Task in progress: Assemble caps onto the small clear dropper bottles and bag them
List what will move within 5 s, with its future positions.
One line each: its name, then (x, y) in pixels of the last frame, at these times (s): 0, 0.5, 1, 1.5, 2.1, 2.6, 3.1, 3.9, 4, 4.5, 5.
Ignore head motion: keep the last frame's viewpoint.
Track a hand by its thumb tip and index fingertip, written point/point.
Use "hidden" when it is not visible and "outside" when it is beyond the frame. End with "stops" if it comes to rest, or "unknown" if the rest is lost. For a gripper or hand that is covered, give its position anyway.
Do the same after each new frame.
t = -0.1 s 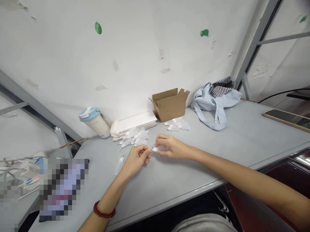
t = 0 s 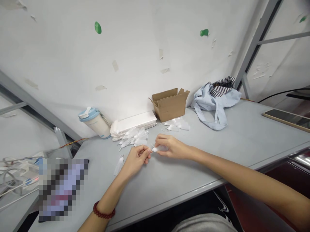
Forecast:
small clear dropper bottle: (159, 149) (158, 148) (157, 147) (141, 153) hidden hidden hidden hidden hidden hidden hidden
small clear dropper bottle: hidden hidden hidden hidden (171, 129) (169, 133) (162, 138) (160, 143) stops
left hand: (153, 148)/(151, 157) (152, 147)/(151, 156) (151, 147)/(149, 157) (137, 146)/(135, 154) (146, 150)/(148, 146) (144, 151)/(147, 154) (148, 147)/(148, 139) (150, 147)/(153, 150) (150, 148)/(154, 148) (151, 149)/(154, 149) (151, 149)/(154, 153)
right hand: (159, 151)/(156, 150) (158, 151)/(155, 150) (157, 150)/(154, 146) (169, 136)/(165, 131) (174, 134)/(170, 129) (172, 136)/(166, 133) (160, 140)/(158, 139) (159, 144)/(157, 143) stops

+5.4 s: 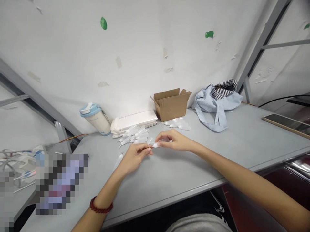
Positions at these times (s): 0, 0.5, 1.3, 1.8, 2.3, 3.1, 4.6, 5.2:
small clear dropper bottle: (160, 144) (158, 145) (159, 144) (158, 145) (158, 146) (157, 142) (144, 147) (143, 154)
left hand: (152, 148)/(153, 155) (151, 148)/(153, 152) (150, 148)/(151, 154) (151, 149)/(153, 154) (151, 149)/(153, 155) (149, 145)/(151, 149) (137, 147)/(135, 154) (128, 145)/(122, 151)
right hand: (158, 145)/(156, 145) (156, 146)/(152, 146) (156, 145)/(154, 145) (156, 146)/(154, 146) (156, 146)/(153, 146) (156, 143)/(153, 142) (174, 129)/(170, 125) (178, 130)/(175, 127)

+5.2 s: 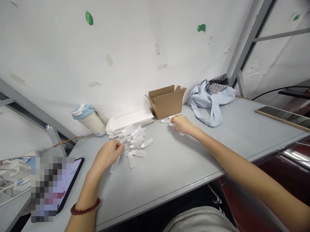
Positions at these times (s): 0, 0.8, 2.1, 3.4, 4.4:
small clear dropper bottle: (173, 124) (158, 135) (156, 141) (155, 141) (154, 146)
left hand: (124, 145)/(118, 152) (141, 142)/(141, 136) (148, 149)/(150, 152) (148, 151)/(149, 152) (149, 150)/(150, 156)
right hand: (174, 127)/(172, 125) (156, 136)/(156, 139) (153, 141)/(156, 146) (153, 141)/(155, 145) (152, 144)/(156, 149)

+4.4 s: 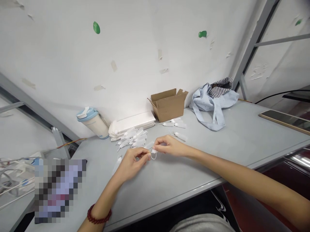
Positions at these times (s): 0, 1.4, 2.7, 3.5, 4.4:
small clear dropper bottle: (156, 149) (138, 147) hidden hidden hidden
small clear dropper bottle: (180, 137) hidden (161, 140) (157, 142) (157, 143)
left hand: (151, 154)/(152, 160) (129, 138)/(126, 148) (142, 145)/(142, 149) (148, 150)/(148, 147) (148, 146)/(152, 151)
right hand: (154, 147)/(158, 152) (165, 124)/(168, 127) (164, 132)/(163, 139) (160, 132)/(159, 140) (158, 133)/(159, 141)

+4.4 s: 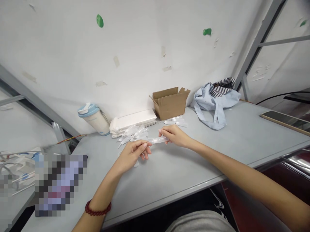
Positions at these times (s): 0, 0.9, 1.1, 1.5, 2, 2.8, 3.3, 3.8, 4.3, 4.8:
left hand: (150, 143)/(153, 148) (151, 143)/(155, 147) (150, 142)/(154, 145) (151, 142)/(153, 148) (152, 144)/(154, 151) (146, 140)/(149, 143) (148, 141)/(148, 148) stops
right hand: (160, 130)/(161, 139) (160, 130)/(160, 137) (160, 131)/(161, 137) (160, 134)/(159, 137) (158, 137)/(159, 138) (156, 136)/(159, 140) (156, 138)/(160, 144) (155, 140)/(160, 146) (155, 140)/(158, 147) (155, 141)/(155, 145)

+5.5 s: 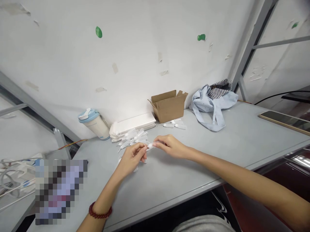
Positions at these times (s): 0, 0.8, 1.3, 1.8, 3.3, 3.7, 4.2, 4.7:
small clear dropper bottle: (154, 145) (124, 148) (125, 145) hidden hidden hidden hidden hidden
small clear dropper bottle: hidden hidden (167, 128) (157, 136) (154, 144) (154, 144) (154, 147) (152, 144)
left hand: (148, 148)/(150, 152) (118, 143)/(119, 143) (123, 141)/(124, 139) (140, 144)/(140, 143) (147, 149)/(148, 158) (148, 149)/(147, 161) (149, 153)/(148, 164) (146, 148)/(147, 152)
right hand: (153, 144)/(154, 148) (168, 131)/(165, 128) (170, 132)/(167, 131) (160, 134)/(159, 136) (158, 141)/(158, 141) (159, 142)/(157, 142) (158, 144)/(154, 144) (158, 140)/(154, 139)

